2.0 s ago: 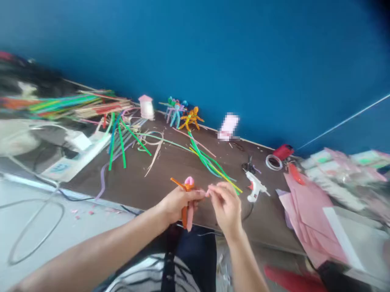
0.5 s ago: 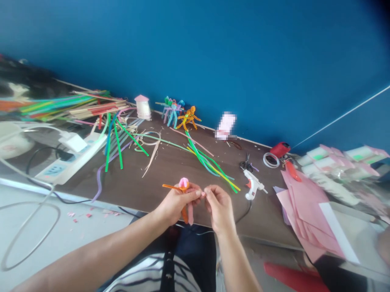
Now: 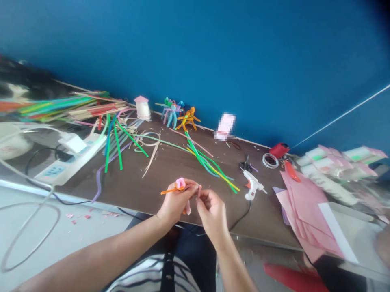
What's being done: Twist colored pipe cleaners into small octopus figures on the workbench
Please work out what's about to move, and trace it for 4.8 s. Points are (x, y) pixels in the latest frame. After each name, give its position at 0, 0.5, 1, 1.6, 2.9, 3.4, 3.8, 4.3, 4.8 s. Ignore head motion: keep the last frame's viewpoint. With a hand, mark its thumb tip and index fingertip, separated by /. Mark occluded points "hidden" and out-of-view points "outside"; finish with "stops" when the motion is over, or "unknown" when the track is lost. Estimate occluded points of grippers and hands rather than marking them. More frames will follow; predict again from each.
pink and orange pipe cleaner figure: (182, 190) (185, 191) (184, 194) (183, 191) (185, 190) (188, 190) (196, 188) (193, 190) (192, 191)
left hand: (197, 185)/(197, 187) (197, 193)/(199, 195) (200, 196)/(201, 200) (199, 189)/(199, 192) (201, 188)/(200, 190) (200, 190)/(202, 187) (199, 191)/(201, 189) (196, 188)/(201, 187) (195, 190)/(201, 186)
right hand: (197, 197)/(196, 197) (202, 199)/(201, 201) (204, 190)/(204, 201) (208, 189)/(204, 195) (203, 193)/(206, 193) (207, 191)/(205, 195) (211, 188)/(210, 195) (217, 187)/(210, 189) (216, 190)/(212, 188)

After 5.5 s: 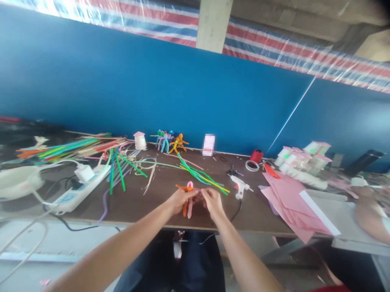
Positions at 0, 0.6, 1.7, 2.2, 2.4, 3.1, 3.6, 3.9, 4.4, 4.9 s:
pink and orange pipe cleaner figure: (189, 193) (188, 170) (188, 171) (187, 170) (187, 171) (189, 173) (188, 172) (189, 171) (192, 174) (188, 171)
left hand: (199, 191)/(200, 191) (197, 168)/(196, 171) (196, 168)/(194, 173) (196, 169)/(194, 173) (196, 170)/(194, 173) (197, 171)/(196, 175) (196, 170)/(194, 174) (196, 170)/(196, 174) (199, 172)/(198, 176) (195, 169)/(193, 175)

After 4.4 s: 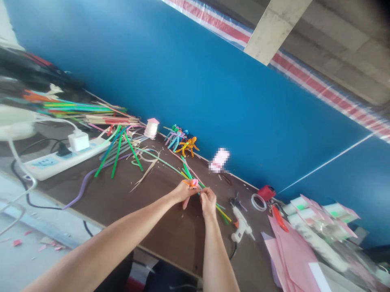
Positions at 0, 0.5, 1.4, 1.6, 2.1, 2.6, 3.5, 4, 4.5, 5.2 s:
pink and orange pipe cleaner figure: (192, 187) (189, 182) (187, 181) (187, 180) (188, 182) (188, 183) (189, 183) (189, 183) (190, 184) (192, 191)
white hot glue gun: (241, 225) (241, 225) (241, 225) (241, 225) (243, 225) (223, 202) (240, 213) (244, 223) stops
right hand: (202, 191)/(201, 195) (199, 190)/(199, 189) (215, 181)/(216, 181) (238, 209)/(245, 210) (243, 231)/(242, 236) (222, 215)/(226, 207) (238, 219)/(238, 216) (206, 199)/(207, 195) (200, 191)/(198, 194) (202, 196)/(202, 198)

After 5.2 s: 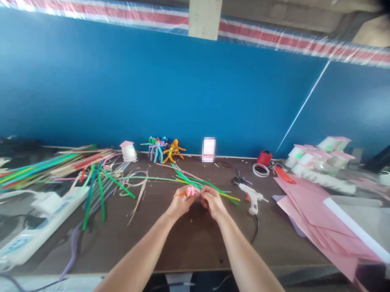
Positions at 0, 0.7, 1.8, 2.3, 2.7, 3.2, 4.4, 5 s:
pink and orange pipe cleaner figure: (190, 193) (181, 188) (184, 191) (185, 191) (182, 189) (185, 191) (181, 183) (188, 186)
left hand: (199, 192)/(199, 195) (194, 187)/(195, 191) (195, 190)/(194, 194) (196, 193)/(195, 198) (191, 187)/(194, 192) (194, 192)/(194, 195) (182, 180)/(186, 184) (189, 186)/(194, 186)
right hand: (201, 193)/(202, 195) (199, 193)/(199, 188) (199, 193)/(196, 194) (199, 196)/(197, 196) (197, 194)/(197, 188) (199, 191)/(197, 194) (187, 256)/(186, 261) (189, 184)/(188, 186)

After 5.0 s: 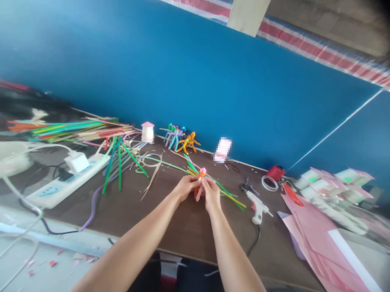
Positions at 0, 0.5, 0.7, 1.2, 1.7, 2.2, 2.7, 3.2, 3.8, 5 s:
pink and orange pipe cleaner figure: (201, 180) (204, 181) (204, 179) (206, 178) (204, 179) (204, 180) (196, 172) (197, 173) (200, 176) (201, 176)
long pink pipe cleaner: hidden hidden hidden hidden hidden hidden hidden (203, 162) (237, 183) (240, 198)
left hand: (203, 180)/(206, 181) (205, 182)/(206, 185) (205, 179)/(205, 180) (204, 178)/(204, 186) (203, 178)/(204, 185) (203, 178)/(202, 185) (196, 171)/(197, 174) (198, 172)/(198, 178) stops
right hand: (203, 178)/(200, 179) (206, 179)/(202, 183) (205, 180)/(203, 181) (205, 180)/(207, 185) (204, 181)/(204, 184) (203, 181)/(203, 185) (212, 173)/(210, 173) (209, 169)/(208, 171) (209, 176)/(210, 178) (208, 179)/(208, 182)

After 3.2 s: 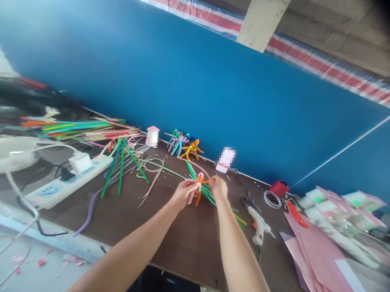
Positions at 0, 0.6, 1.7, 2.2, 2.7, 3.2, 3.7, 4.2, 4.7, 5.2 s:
pink and orange pipe cleaner figure: (199, 184) (202, 187) (202, 187) (201, 187) (201, 187) (191, 181) (197, 188) (203, 196) stops
white hot glue gun: (259, 225) (259, 225) (259, 225) (259, 225) (259, 225) (259, 225) (258, 223) (224, 197) (221, 195) (244, 199)
long pink pipe cleaner: (205, 172) (240, 199) (242, 216) (242, 215) (241, 215) (221, 197) (208, 241) (210, 243) (205, 246) (203, 245)
left hand: (199, 183)/(200, 189) (201, 186)/(201, 186) (201, 185)/(201, 190) (200, 185)/(201, 191) (199, 186)/(198, 190) (191, 179)/(189, 184) (196, 186)/(195, 192) (202, 193)/(200, 198) stops
right hand: (211, 180)/(210, 181) (211, 188)/(211, 190) (210, 191)/(209, 194) (209, 192)/(209, 194) (207, 192)/(207, 194) (211, 204)/(212, 201) (258, 229)/(259, 234) (226, 206)/(227, 202) (226, 207)/(225, 200) (244, 206)/(245, 205)

